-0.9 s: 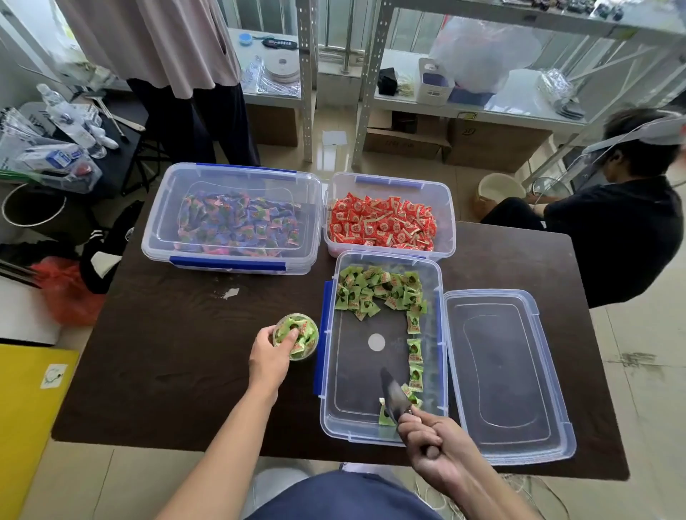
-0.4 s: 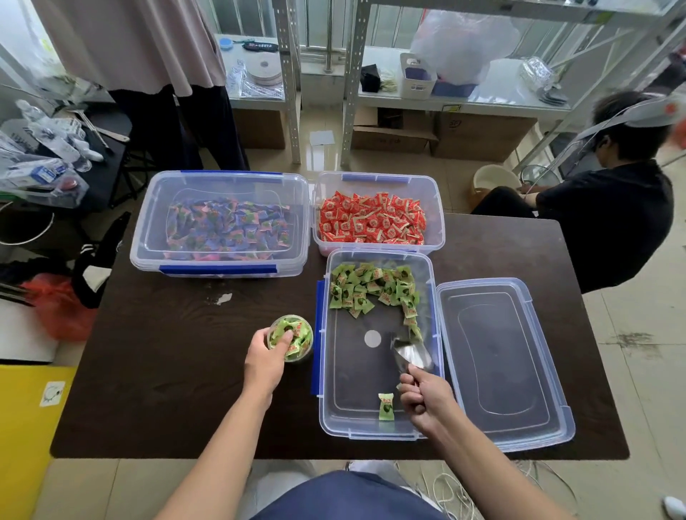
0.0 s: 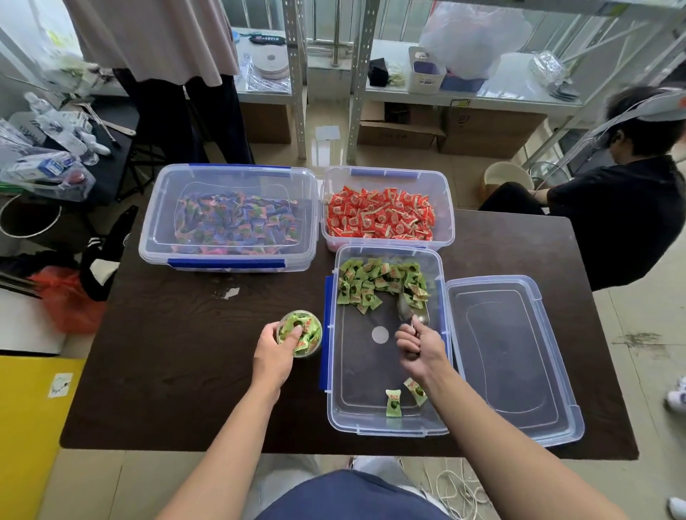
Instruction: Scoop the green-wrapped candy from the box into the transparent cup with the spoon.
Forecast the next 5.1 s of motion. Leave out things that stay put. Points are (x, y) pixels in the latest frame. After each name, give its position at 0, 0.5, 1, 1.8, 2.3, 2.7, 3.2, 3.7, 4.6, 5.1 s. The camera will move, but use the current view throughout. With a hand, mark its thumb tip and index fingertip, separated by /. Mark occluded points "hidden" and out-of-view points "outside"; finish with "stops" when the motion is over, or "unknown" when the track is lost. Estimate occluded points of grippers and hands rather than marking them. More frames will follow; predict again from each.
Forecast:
metal scoop: (413, 314) (412, 324) (403, 337) (322, 346) (326, 347) (333, 350) (334, 351) (348, 350) (392, 330) (401, 333)
scoopful of green-wrapped candies: (415, 296) (414, 304) (396, 312) (318, 341) (313, 330) (302, 332) stops
left hand: (298, 325)/(289, 322) (296, 325)/(287, 321) (303, 324)/(298, 306) (317, 345)/(321, 331) (310, 334)/(310, 317) (302, 340)/(311, 335) (295, 335)/(306, 320) (309, 341)/(311, 332) (327, 352)/(331, 332) (434, 355)/(447, 339)
right hand: (411, 318)/(413, 329) (403, 335)/(398, 339) (405, 364)/(404, 375) (341, 353)/(344, 349) (352, 349)/(345, 320) (359, 352)/(355, 330) (362, 356)/(358, 333) (377, 360)/(377, 319) (385, 371)/(383, 362) (477, 365)/(477, 342)

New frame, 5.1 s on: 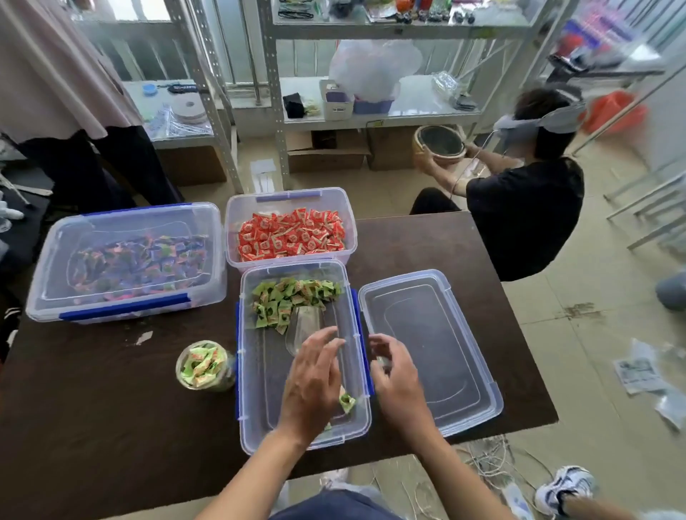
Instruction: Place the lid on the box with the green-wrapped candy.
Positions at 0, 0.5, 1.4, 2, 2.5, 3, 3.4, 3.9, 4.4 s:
clear plastic box lid: (429, 352) (429, 352) (402, 339) (310, 345) (308, 353) (316, 357) (315, 354) (316, 354) (309, 353)
left hand: (332, 358)/(342, 340) (411, 389)/(382, 356) (408, 323)/(406, 331) (268, 337)/(258, 325) (271, 354)/(237, 341) (268, 358)/(242, 351) (267, 351)/(241, 345) (273, 367)/(239, 368) (260, 366)/(233, 355)
right hand: (372, 360)/(369, 338) (476, 362)/(481, 342) (423, 348)/(417, 337) (360, 356)/(361, 341) (353, 361)/(362, 360) (362, 343)/(369, 348) (360, 342)/(366, 340) (357, 349)/(372, 336) (353, 358)/(370, 337)

